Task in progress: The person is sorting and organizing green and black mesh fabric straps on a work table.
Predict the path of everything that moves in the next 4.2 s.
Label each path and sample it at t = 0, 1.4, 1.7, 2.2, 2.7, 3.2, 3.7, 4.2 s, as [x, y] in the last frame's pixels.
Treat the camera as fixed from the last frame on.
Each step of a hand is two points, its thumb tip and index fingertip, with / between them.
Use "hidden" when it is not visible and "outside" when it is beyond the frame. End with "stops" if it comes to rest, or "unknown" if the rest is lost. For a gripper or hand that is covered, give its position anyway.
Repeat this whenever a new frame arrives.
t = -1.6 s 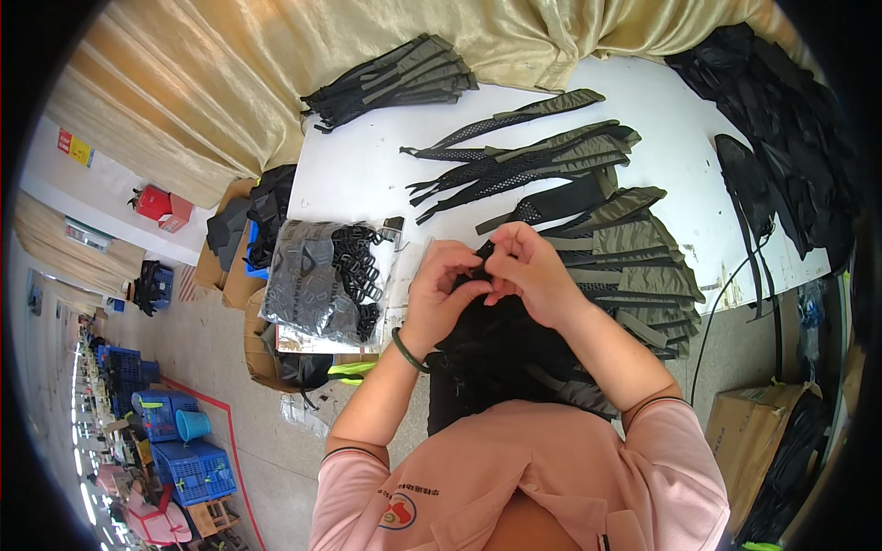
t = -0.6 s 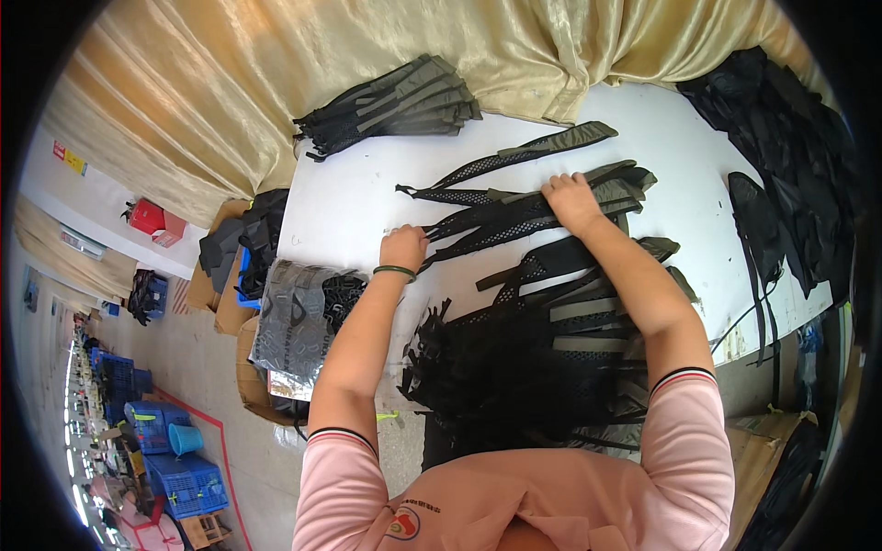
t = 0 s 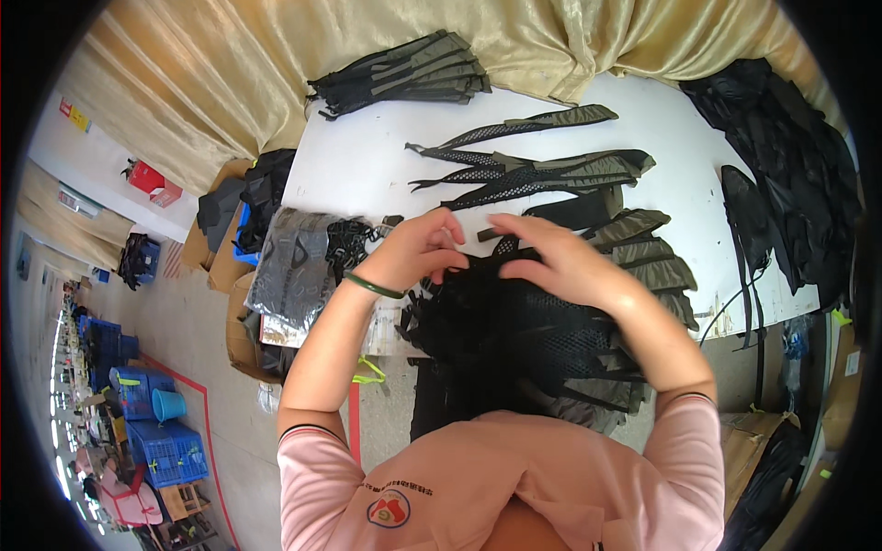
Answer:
green and black mesh strap: [558, 324] [530, 341] [533, 347] [532, 347] [531, 349] [533, 353] stops
black plastic buckle: hidden [369, 240] [415, 244] [442, 255] [450, 258] [458, 258] stops
left hand: [456, 261]/[457, 246] [381, 245]/[372, 242] [421, 250]/[418, 236] [444, 269]/[439, 252] [445, 272]/[442, 259] [446, 270]/[447, 258] [454, 274]/[451, 261] [454, 274]/[453, 264]
right hand: [511, 274]/[499, 228] [459, 269]/[457, 263] [450, 267]/[447, 269] [460, 262]/[455, 268] [463, 267]/[456, 264] [466, 265]/[465, 272] stops

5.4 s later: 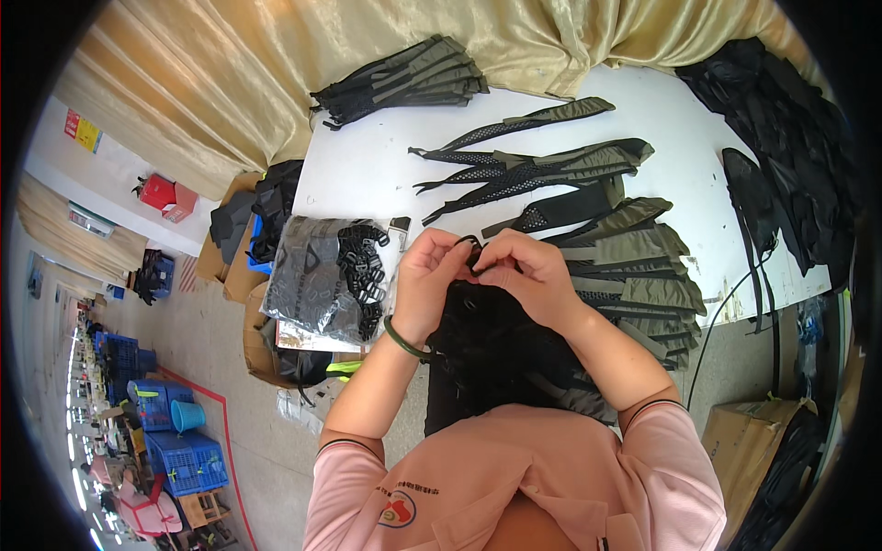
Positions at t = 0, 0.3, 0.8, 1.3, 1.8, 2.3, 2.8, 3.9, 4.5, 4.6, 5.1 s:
green and black mesh strap: [536, 164] [536, 164] [536, 164] [534, 168] [544, 172] [555, 291] [533, 320] [534, 338] stops
black plastic buckle: [470, 252] [477, 256] [481, 271] hidden hidden hidden hidden hidden hidden hidden hidden
black plastic buckle: hidden hidden hidden hidden hidden hidden [380, 240] [441, 264] [446, 264] [449, 260] [468, 258]
left hand: [465, 249]/[463, 249] [469, 252]/[464, 248] [492, 288]/[488, 267] [453, 242]/[452, 227] [458, 200]/[454, 196] [441, 248]/[443, 247] [388, 247]/[379, 239] [428, 250]/[442, 257] [441, 250]/[451, 256] [441, 247]/[451, 251] [461, 250]/[461, 247]
right hand: [488, 270]/[484, 262] [482, 277]/[495, 256] [494, 261]/[499, 252] [549, 175]/[548, 166] [579, 162]/[574, 157] [574, 278]/[563, 246] [452, 249]/[449, 254] [462, 273]/[454, 270] [465, 270]/[459, 262] [467, 267]/[461, 261] [475, 274]/[480, 257]

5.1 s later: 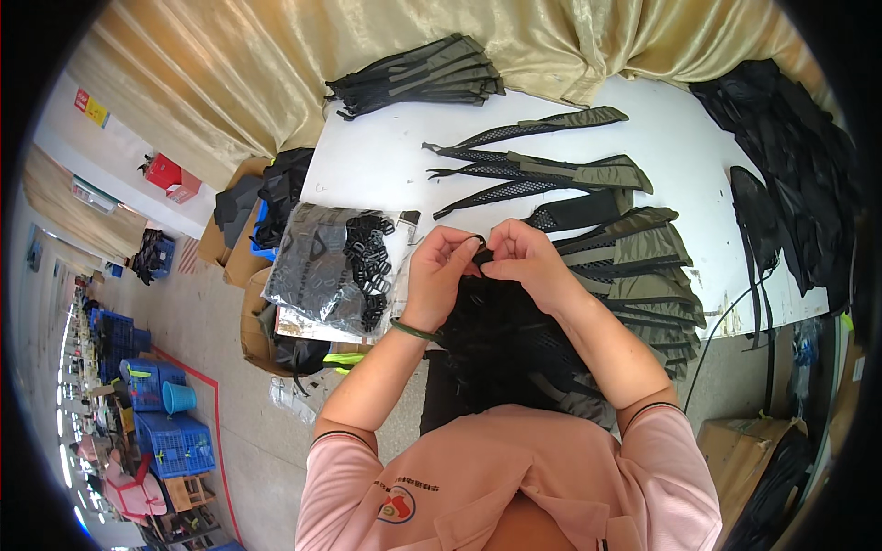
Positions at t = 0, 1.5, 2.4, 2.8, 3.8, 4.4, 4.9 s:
green and black mesh strap: [542, 171] [554, 171] [536, 343] [508, 357] [525, 343] [526, 351] [526, 351]
black plastic buckle: hidden hidden hidden hidden [418, 259] [448, 273] [455, 277]
left hand: [473, 245]/[473, 242] [447, 180]/[447, 177] [440, 278]/[440, 275] [432, 294]/[434, 279] [407, 255]/[414, 257] [439, 261]/[445, 269] [448, 267]/[454, 272]
right hand: [486, 270]/[492, 253] [601, 178]/[592, 172] [468, 280]/[460, 270] [444, 294]/[440, 279] [464, 270]/[461, 269] [468, 281]/[460, 280] [468, 285]/[464, 276]

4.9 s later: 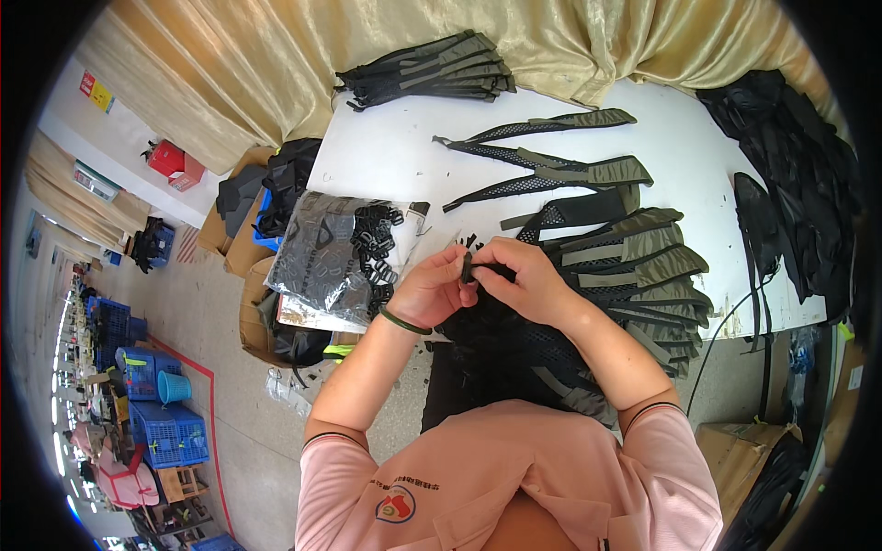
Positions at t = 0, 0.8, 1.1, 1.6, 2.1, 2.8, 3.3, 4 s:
green and black mesh strap: [547, 178] [547, 178] [547, 178] [547, 178] [547, 178] [548, 180] [565, 177] [570, 331]
black plastic buckle: [467, 267] [468, 273] [474, 272] [486, 255] [503, 264] hidden hidden hidden
left hand: [460, 257]/[466, 263] [462, 264]/[470, 265] [469, 261]/[473, 263] [483, 248]/[479, 245] [507, 279]/[500, 262] [465, 217]/[459, 199] [452, 207]/[448, 203] [466, 260]/[466, 232]
right hand: [481, 275]/[477, 266] [484, 284]/[482, 277] [488, 282]/[484, 271] [497, 273]/[501, 260] [508, 267]/[520, 253] [561, 185]/[560, 177] [595, 177]/[590, 172] [500, 271]/[489, 243]

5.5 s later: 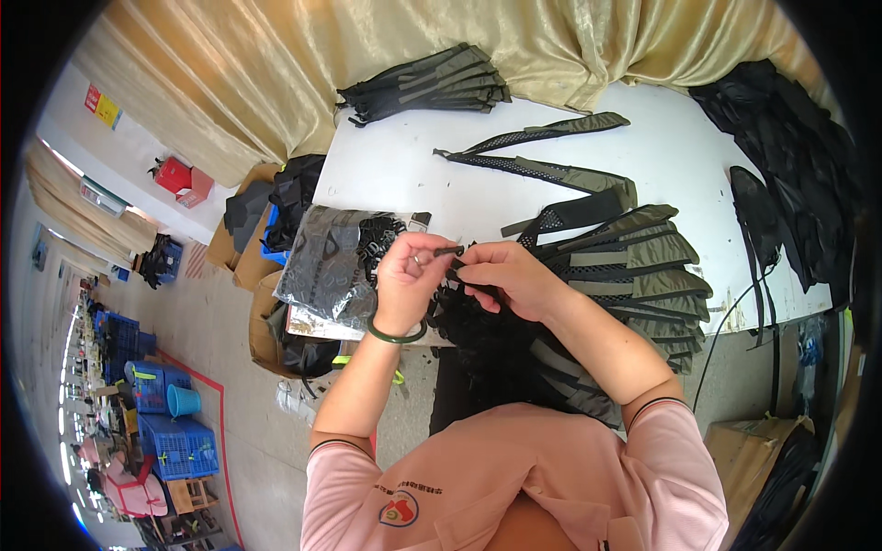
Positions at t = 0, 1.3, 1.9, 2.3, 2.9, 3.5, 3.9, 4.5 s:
green and black mesh strap: [540, 347] [543, 357] [532, 370] [519, 360] [529, 375] [536, 343] [551, 346] [552, 369]
black plastic buckle: [448, 251] [464, 257] hidden hidden hidden [450, 258] [442, 260] [485, 289]
left hand: [445, 259]/[440, 245] [456, 259]/[457, 259] [491, 274]/[485, 274] [486, 307]/[479, 302] [503, 331]/[495, 323] [453, 269]/[445, 261] [437, 265]/[433, 262] [475, 278]/[475, 278]
right hand: [467, 272]/[465, 280] [482, 279]/[475, 273] [498, 293]/[506, 272] [495, 289]/[492, 268] [499, 283]/[496, 280] [539, 361]/[530, 350] [559, 370]/[566, 359] [506, 309]/[502, 301]

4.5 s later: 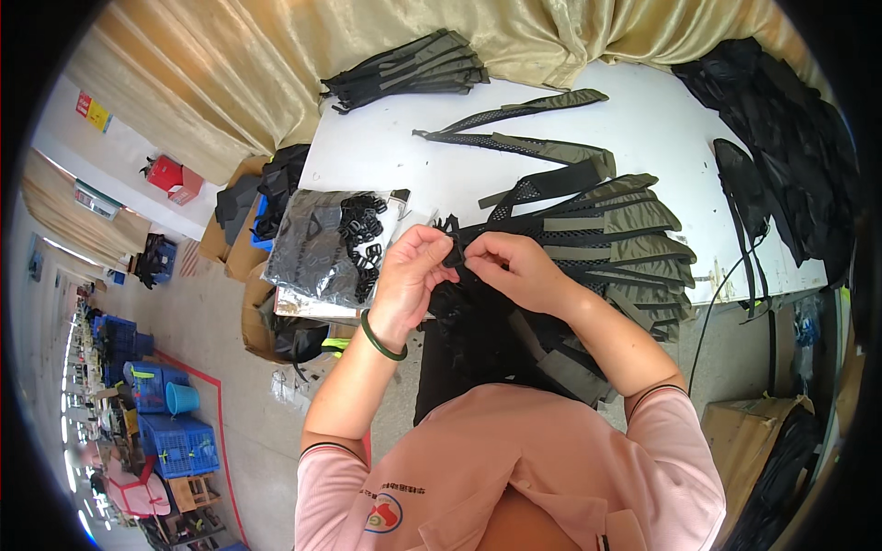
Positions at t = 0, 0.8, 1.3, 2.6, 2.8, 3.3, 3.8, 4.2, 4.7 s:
green and black mesh strap: [524, 146] [524, 146] [524, 146] [530, 149] [526, 136] [499, 201] [535, 239] [525, 270] [525, 279]
left hand: [443, 241]/[443, 242] [456, 255]/[448, 249] [454, 262]/[435, 244] [430, 207]/[434, 216] [445, 191]/[455, 202] [395, 171]/[406, 166] [427, 201]/[430, 199] [371, 228]/[361, 228] [385, 231]/[371, 230]
right hand: [475, 270]/[471, 264] [466, 284]/[475, 277] [485, 295]/[486, 280] [559, 156]/[554, 143] [554, 144]/[545, 127] [578, 233]/[571, 215] [488, 211]/[478, 184] [429, 215]/[425, 214] [429, 219]/[427, 221]

